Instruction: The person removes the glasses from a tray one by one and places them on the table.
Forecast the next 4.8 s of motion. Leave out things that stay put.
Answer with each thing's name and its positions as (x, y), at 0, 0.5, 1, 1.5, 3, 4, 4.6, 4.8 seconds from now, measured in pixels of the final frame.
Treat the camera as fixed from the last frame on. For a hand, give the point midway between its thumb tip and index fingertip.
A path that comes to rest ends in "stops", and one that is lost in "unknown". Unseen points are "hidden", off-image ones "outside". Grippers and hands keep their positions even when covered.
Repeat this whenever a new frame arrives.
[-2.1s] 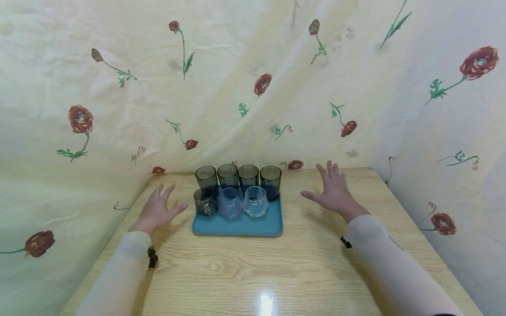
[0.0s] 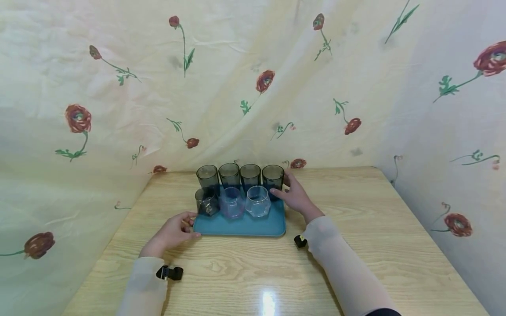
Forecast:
tall smoky glass with blue base: (273, 182) (272, 181) (273, 181) (272, 181) (293, 173) (299, 176) stops
right hand: (285, 179) (283, 182) (283, 183) (283, 184) (303, 174) (310, 176) stops

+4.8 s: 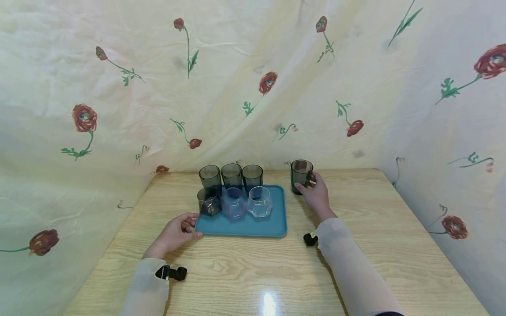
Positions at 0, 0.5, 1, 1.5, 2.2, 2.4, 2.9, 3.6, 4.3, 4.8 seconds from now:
right hand: (312, 176) (312, 176) (314, 173) (310, 160) (289, 160) (279, 164) (267, 170) (260, 173) (262, 172) (266, 168)

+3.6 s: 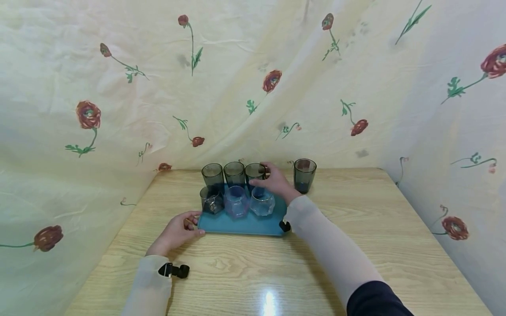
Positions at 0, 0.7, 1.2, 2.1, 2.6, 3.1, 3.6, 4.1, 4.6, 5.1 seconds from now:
tall smoky glass with blue base: (255, 177) (257, 177) (263, 172) (278, 168) (293, 163) (314, 155) (331, 153) (335, 158) (331, 167) (329, 175)
right hand: (263, 171) (265, 171) (269, 166) (288, 164) (303, 157) (326, 148) (345, 145) (348, 150) (342, 159) (340, 166)

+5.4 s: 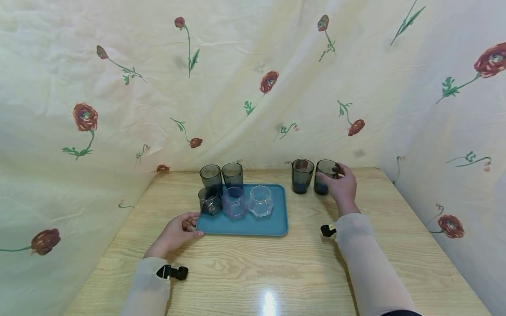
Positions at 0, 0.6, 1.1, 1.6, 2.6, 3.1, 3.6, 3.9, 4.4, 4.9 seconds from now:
right hand: (336, 167) (335, 168) (335, 168) (336, 168) (327, 154) (297, 149) (274, 155) (262, 158) (245, 166) (238, 168)

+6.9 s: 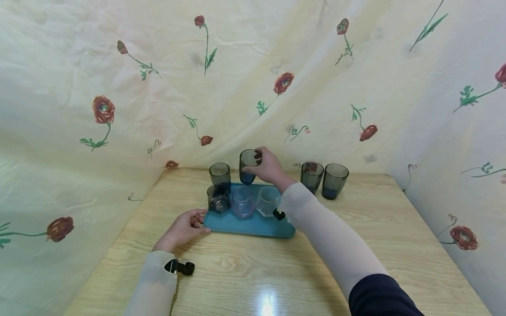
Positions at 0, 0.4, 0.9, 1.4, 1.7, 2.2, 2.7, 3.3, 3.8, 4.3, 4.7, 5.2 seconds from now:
tall smoky glass with blue base: (250, 166) (257, 162) (270, 161) (285, 166) (296, 165) (321, 158) (345, 158) (373, 160) (374, 167) (366, 176) (363, 181) (360, 184)
right hand: (257, 159) (266, 156) (281, 157) (296, 161) (307, 159) (334, 151) (360, 147) (387, 147) (388, 154) (380, 163) (376, 169) (372, 173)

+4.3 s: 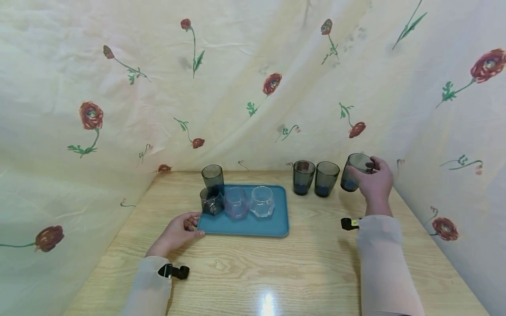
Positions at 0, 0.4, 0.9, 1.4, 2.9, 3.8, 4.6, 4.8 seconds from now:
tall smoky glass with blue base: (355, 172) (353, 177) stops
right hand: (369, 159) (365, 166) (361, 169) (362, 169) (365, 162) (335, 149) (281, 150) (269, 151)

